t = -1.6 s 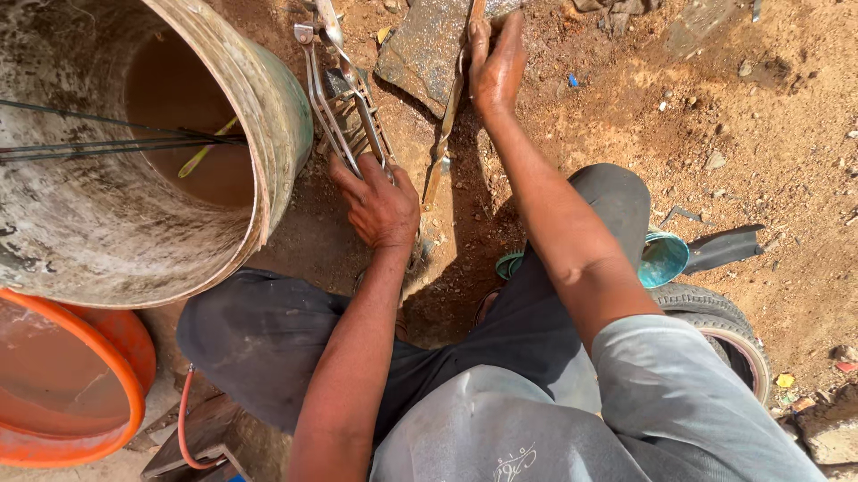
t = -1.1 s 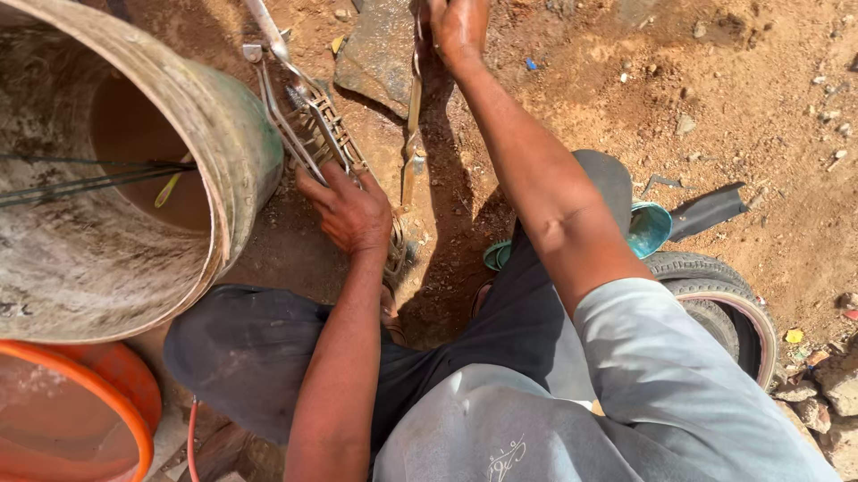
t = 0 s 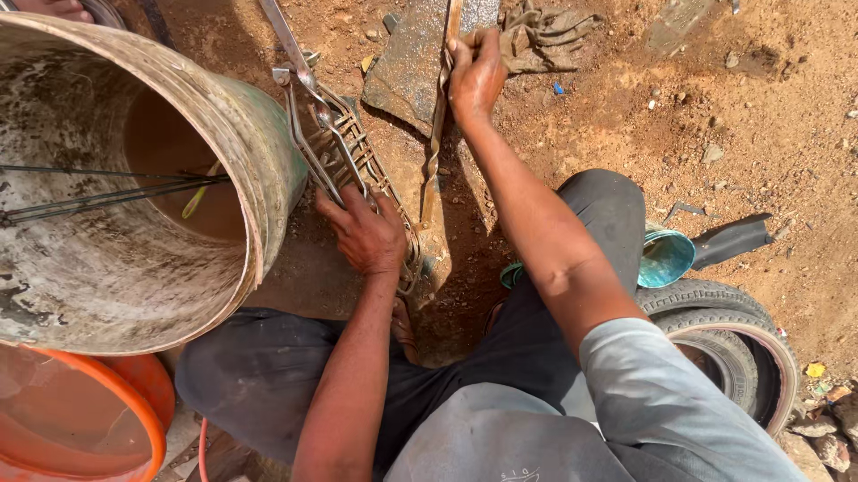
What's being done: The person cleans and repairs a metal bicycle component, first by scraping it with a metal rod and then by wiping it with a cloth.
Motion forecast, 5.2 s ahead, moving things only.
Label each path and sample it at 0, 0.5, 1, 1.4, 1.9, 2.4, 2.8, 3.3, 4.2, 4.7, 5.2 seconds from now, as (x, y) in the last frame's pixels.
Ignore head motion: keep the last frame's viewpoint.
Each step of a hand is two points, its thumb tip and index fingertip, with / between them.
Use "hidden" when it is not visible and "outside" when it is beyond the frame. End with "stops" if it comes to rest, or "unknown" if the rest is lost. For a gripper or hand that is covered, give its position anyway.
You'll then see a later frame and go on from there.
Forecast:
dirty brown cloth rag: (539, 37) (542, 39) (540, 40) (527, 37) (527, 35) (500, 62) (500, 60) (497, 53) (493, 65) (491, 73) (498, 70)
right hand: (461, 38)/(467, 39) outside/(472, 7) (453, 2)/(460, 5) (448, 24)/(450, 28) (443, 11)/(453, 17) (424, 63)/(436, 57) (432, 63)/(445, 40) (435, 55)/(448, 46) (417, 48)/(431, 53) (426, 67)/(439, 55) (423, 58)/(435, 51)

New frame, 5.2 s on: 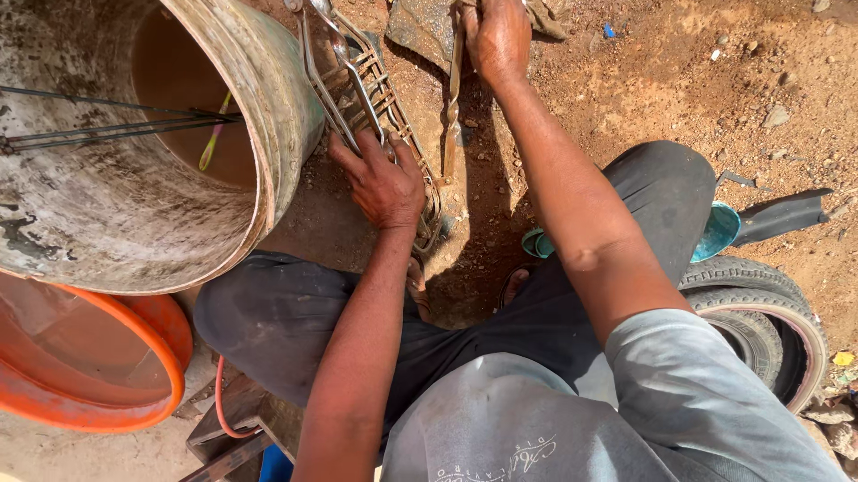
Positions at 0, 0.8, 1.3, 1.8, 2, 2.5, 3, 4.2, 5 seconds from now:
metal bicycle carrier rack: (378, 104) (378, 105) (380, 98) (375, 96) (378, 91) (370, 93) (370, 98) (486, 70) (491, 64)
dirty brown cloth rag: (543, 16) (539, 15) (549, 5) outside outside outside (513, 16) (532, 52) (558, 28)
left hand: (392, 139)/(363, 131) (394, 138)/(367, 132) (394, 138)/(369, 133) (395, 136)/(367, 131) (397, 138)/(369, 131) (395, 136)/(367, 129) (398, 133)/(366, 124) (509, 93)/(485, 45) (510, 97)/(490, 48)
right hand: outside outside outside outside outside outside (508, 14)/(510, 21) (552, 17)/(554, 31) (561, 13)/(541, 33)

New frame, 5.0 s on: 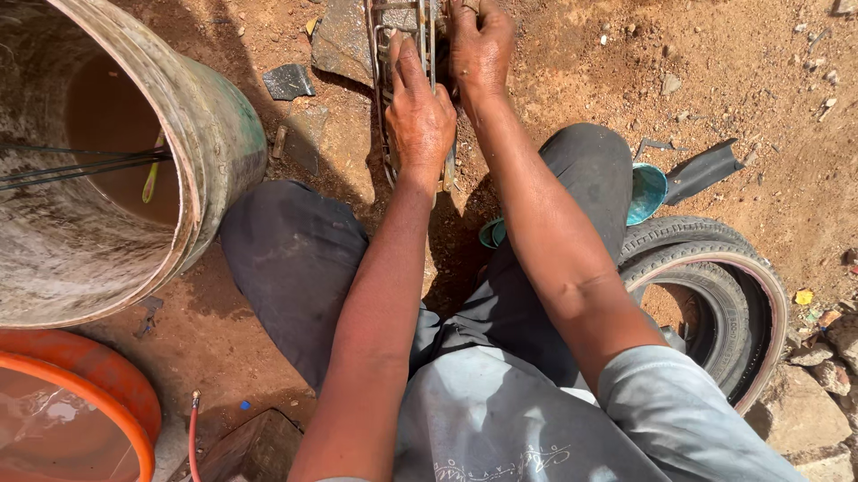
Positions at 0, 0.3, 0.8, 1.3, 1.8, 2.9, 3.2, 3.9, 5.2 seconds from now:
metal bicycle carrier rack: (410, 54) (412, 55) (408, 57) (412, 51) (410, 48) (392, 51) (388, 59) (399, 61) (388, 70)
dirty brown cloth rag: (463, 11) (463, 13) (447, 55) (460, 7) (448, 37) (446, 4) outside (485, 51) (414, 11)
left hand: (436, 82)/(405, 38) (439, 84)/(407, 39) (435, 80)/(400, 33) (436, 78)/(405, 31) (437, 73)/(403, 28) (386, 79)/(353, 56) (386, 82)/(360, 65) (396, 87)/(367, 67) (413, 109)/(379, 85)
right hand: outside/(449, 18) (455, 1)/(445, 19) (451, 39)/(445, 42) outside/(448, 22) (455, 30)/(446, 47) (456, 45)/(464, 15) outside (451, 126)/(442, 107) outside

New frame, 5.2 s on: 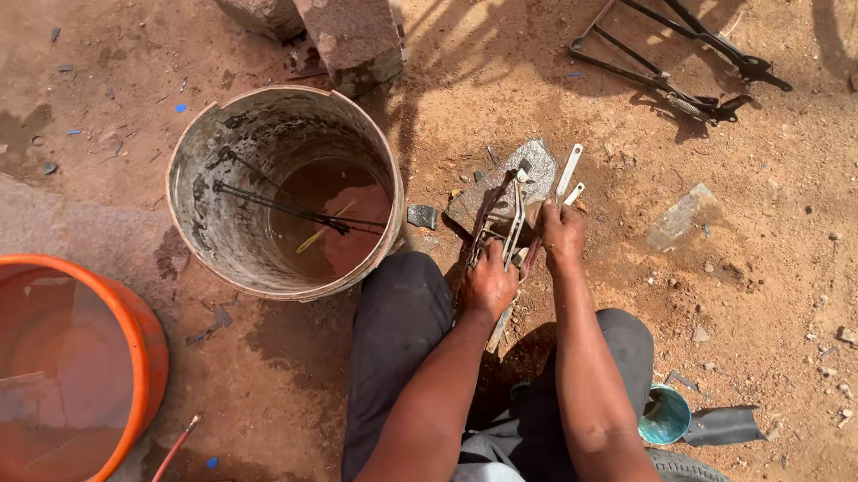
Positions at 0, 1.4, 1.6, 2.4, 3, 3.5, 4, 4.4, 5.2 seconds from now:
dirty brown cloth rag: (536, 217) (540, 215) (537, 220) (538, 215) (550, 211) (554, 213) (549, 212) (559, 222) (559, 247)
right hand: (545, 203)/(538, 210) (552, 200)/(556, 207) (553, 191)/(554, 192) (556, 202)/(559, 194) (556, 210)/(567, 210) (561, 210)/(573, 210) (567, 208)/(576, 207) (573, 215)/(571, 219) (573, 217)/(568, 229)

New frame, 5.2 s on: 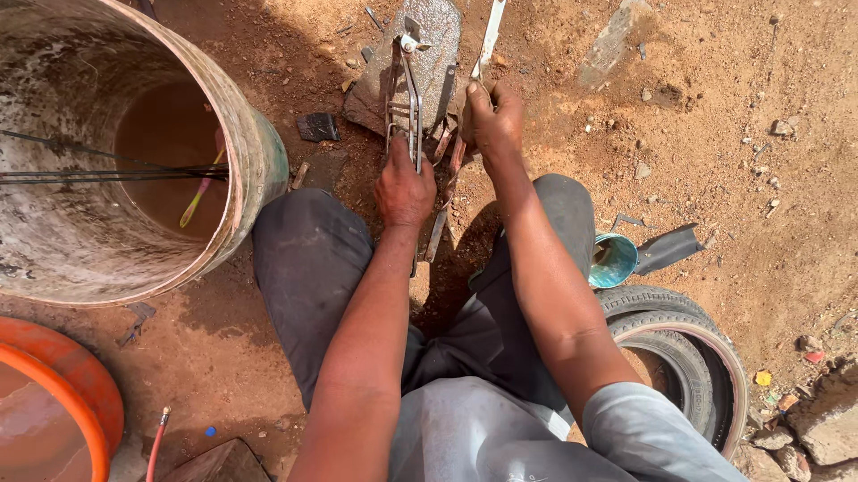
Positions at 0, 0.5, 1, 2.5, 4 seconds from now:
dirty brown cloth rag: (469, 123) (467, 132) (492, 162) hidden (475, 200)
right hand: (474, 82)/(474, 98) (476, 86)/(468, 104) (516, 135)/(501, 142) (453, 181)/(440, 196) (499, 158)/(481, 172)

